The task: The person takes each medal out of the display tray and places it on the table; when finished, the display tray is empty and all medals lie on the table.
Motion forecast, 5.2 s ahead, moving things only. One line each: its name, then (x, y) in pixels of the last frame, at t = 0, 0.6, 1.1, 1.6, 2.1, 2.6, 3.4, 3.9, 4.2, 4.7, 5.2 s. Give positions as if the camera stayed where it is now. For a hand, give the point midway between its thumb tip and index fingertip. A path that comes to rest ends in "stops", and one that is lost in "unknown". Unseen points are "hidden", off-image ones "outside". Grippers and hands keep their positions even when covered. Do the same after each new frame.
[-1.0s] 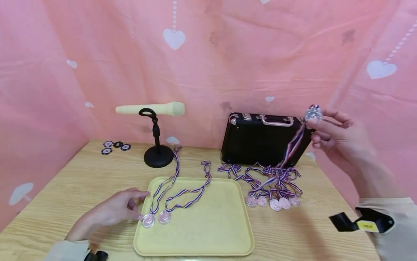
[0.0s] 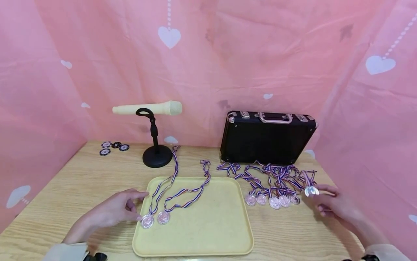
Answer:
silver medal with striped ribbon: (164, 217) (164, 217) (164, 217) (164, 217) (164, 217) (164, 217) (164, 217) (164, 218) (179, 218) (183, 217) (187, 211)

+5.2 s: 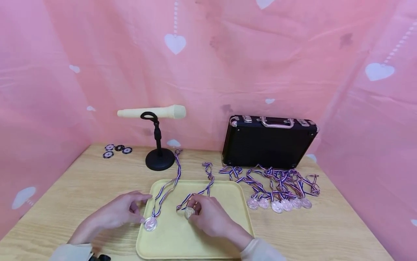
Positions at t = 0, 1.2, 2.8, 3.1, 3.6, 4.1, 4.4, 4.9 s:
silver medal with striped ribbon: (190, 213) (280, 147) hidden (320, 202) (319, 200) (317, 202) stops
right hand: (196, 214) (282, 148) unknown

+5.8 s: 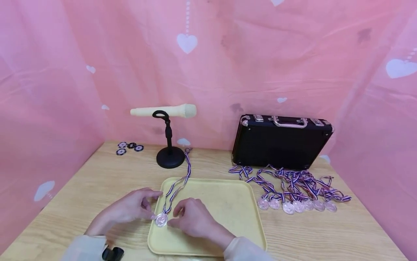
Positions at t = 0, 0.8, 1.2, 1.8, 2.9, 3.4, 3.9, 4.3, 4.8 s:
silver medal with striped ribbon: (161, 220) (173, 218) (178, 218) (199, 200) (350, 157) (398, 121) (352, 202) (350, 212) (345, 204)
right hand: (179, 220) (181, 221) (184, 220) (203, 203) (356, 160) (400, 125) (358, 205) (358, 212) (357, 204)

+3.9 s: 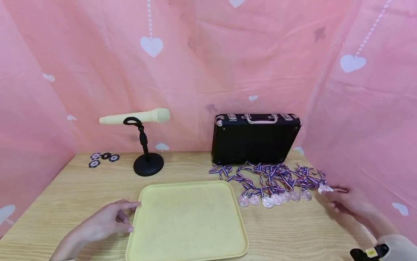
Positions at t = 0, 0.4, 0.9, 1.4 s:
silver medal with striped ribbon: (325, 190) (324, 199) (319, 193) (317, 193)

